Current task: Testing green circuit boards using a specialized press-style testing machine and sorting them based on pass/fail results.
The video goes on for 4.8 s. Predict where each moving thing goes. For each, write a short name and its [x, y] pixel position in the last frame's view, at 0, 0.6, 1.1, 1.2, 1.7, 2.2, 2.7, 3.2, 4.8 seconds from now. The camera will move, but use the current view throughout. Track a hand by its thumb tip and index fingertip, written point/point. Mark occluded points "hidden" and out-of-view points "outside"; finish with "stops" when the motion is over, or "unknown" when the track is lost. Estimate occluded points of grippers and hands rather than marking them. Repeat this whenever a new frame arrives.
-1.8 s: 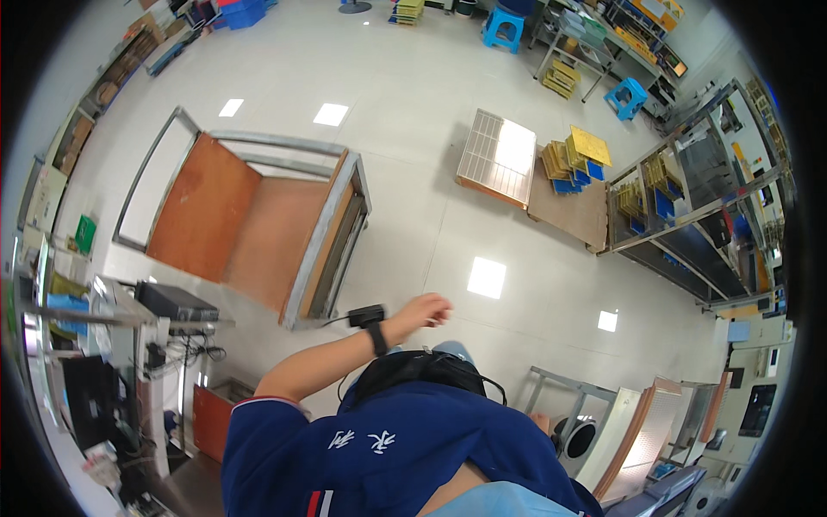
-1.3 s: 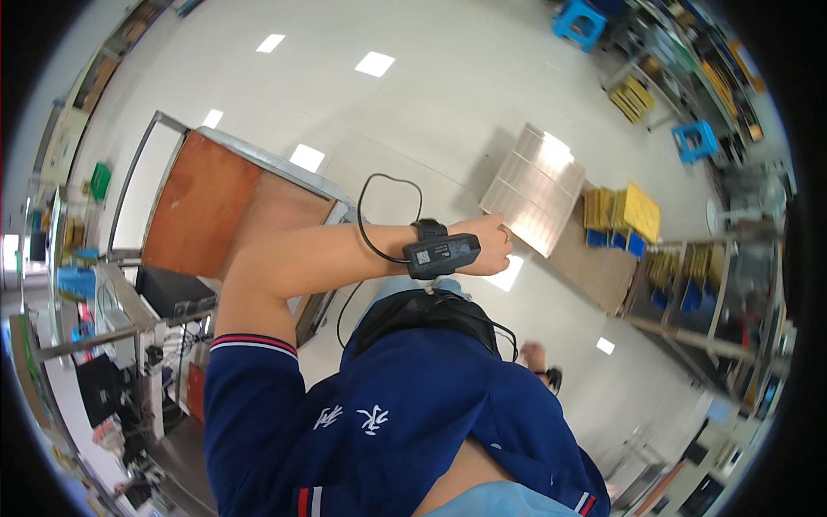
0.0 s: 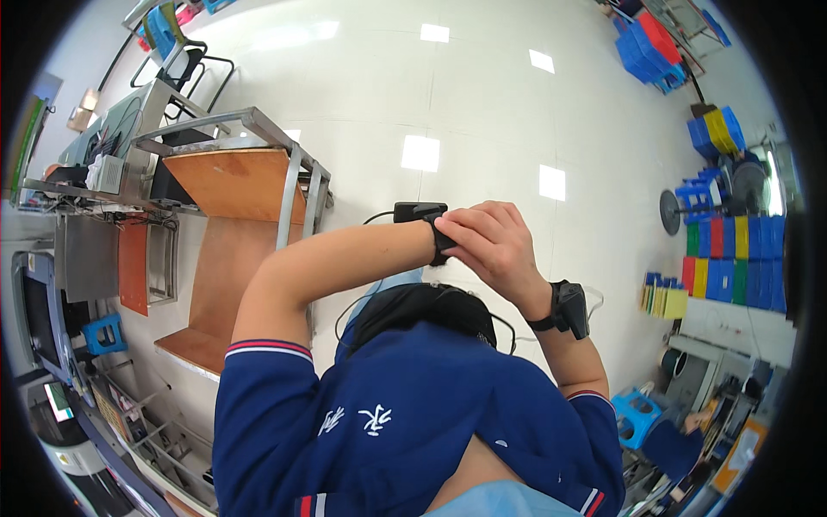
left hand: [511, 229]/[513, 236] [466, 25]/[467, 29] outside outside outside outside outside outside [137, 1]/outside
right hand: [450, 251]/[444, 223] [422, 2]/[419, 3] outside outside outside outside outside outside outside

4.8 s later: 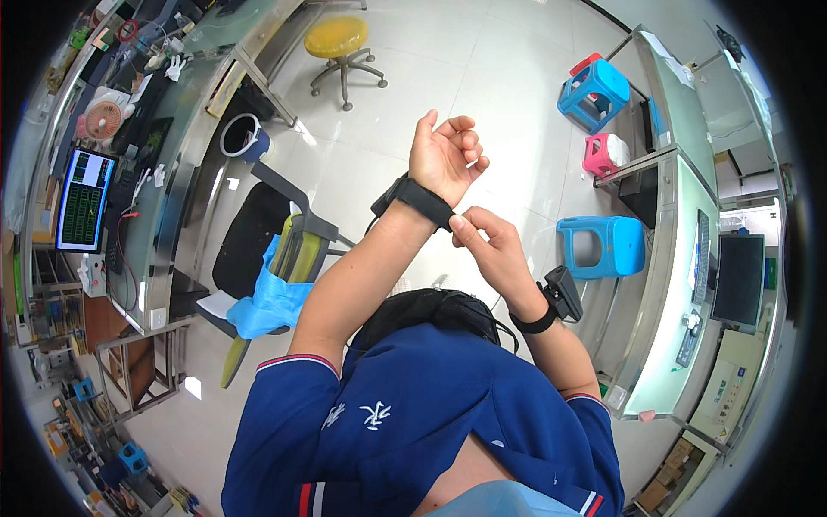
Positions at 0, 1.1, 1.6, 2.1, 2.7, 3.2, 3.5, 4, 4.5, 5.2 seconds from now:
left hand: [437, 111]/[469, 125] [537, 85]/[539, 91] [436, 6]/[455, 14] [229, 20]/[251, 4] [218, 21]/[224, 27] [223, 90]/[226, 96] [228, 109]/[227, 111] [229, 106]/[228, 104] [238, 96]/[231, 94] [217, 79]/[215, 82]
right hand: [453, 221]/[456, 240] [487, 237]/[498, 221] [413, 136]/[419, 119] [286, 83]/[283, 71] [233, 72]/[229, 71] [242, 93]/[244, 98] [239, 96]/[241, 102] [250, 99]/[253, 102] [260, 100]/[262, 104] [252, 98]/[255, 102]

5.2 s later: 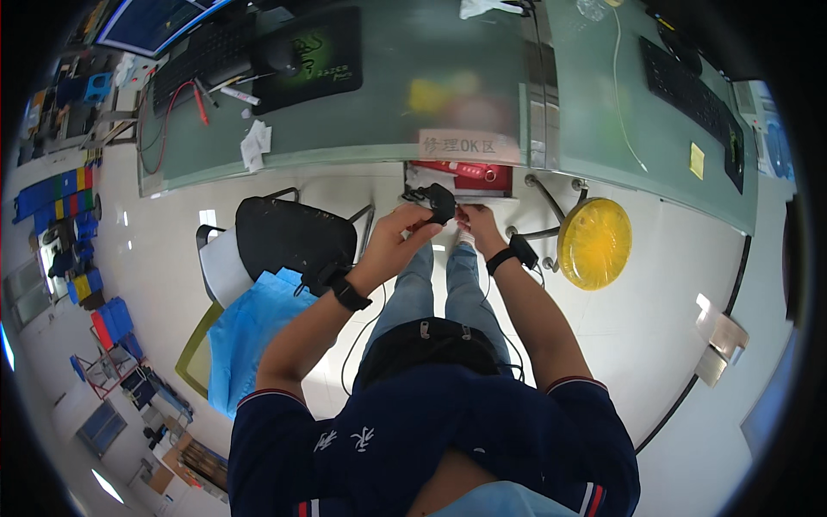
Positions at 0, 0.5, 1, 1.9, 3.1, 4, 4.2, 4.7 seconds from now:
black smartwatch: [435, 202] [342, 291] [256, 460] [297, 513] [160, 428] [115, 378] [101, 351] [75, 305]
left hand: [435, 231]/[434, 219] [360, 326]/[360, 314] [264, 466]/[263, 452] [306, 512]/[302, 510] [191, 400]/[194, 399] [115, 340]/[117, 338] [108, 318]/[109, 317] [72, 273]/[73, 271]
right hand: [461, 202]/[457, 206] [436, 211]/[431, 213] [380, 480]/[359, 483] [310, 509]/[309, 506] [164, 430]/[165, 430] [116, 380]/[119, 381] [102, 353]/[105, 354] [77, 307]/[79, 307]

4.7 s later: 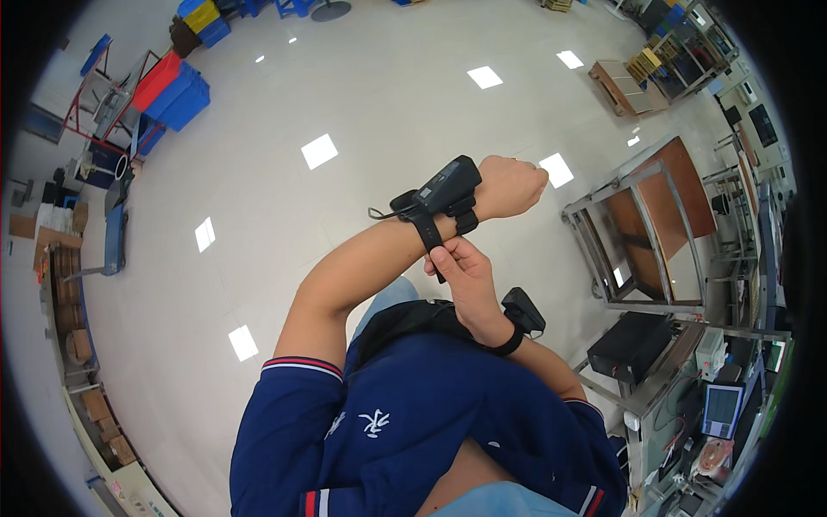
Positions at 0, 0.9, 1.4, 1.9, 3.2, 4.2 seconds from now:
black smartwatch: [412, 207] [573, 19] [615, 33] [665, 55] [739, 141] [771, 232]
left hand: [531, 187]/[527, 186] [583, 89]/[581, 99] [609, 29]/[612, 39] [663, 51]/[665, 61] [740, 142]/[739, 146] [771, 230]/[770, 233]
right hand: [433, 251]/[425, 254] [576, 20]/[564, 19] [614, 32]/[614, 35] [661, 52]/[663, 54] [727, 117]/[727, 121] [766, 212]/[766, 214]

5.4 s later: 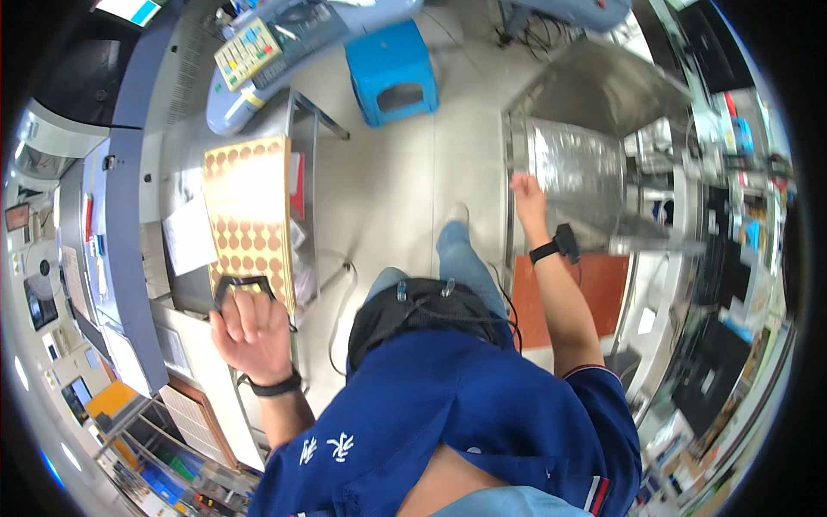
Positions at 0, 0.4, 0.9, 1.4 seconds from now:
black smartwatch: [235, 286] [178, 231] [236, 153] [252, 128]
blue plastic stool: [390, 72] [390, 72] [399, 102] [404, 120]
left hand: [208, 316]/[233, 342] [166, 246]/[189, 256] [220, 161]/[243, 164] [245, 136]/[267, 140]
right hand: [514, 179]/[514, 178] [499, 120]/[503, 116] [432, 64]/[434, 63] [431, 86]/[431, 88]

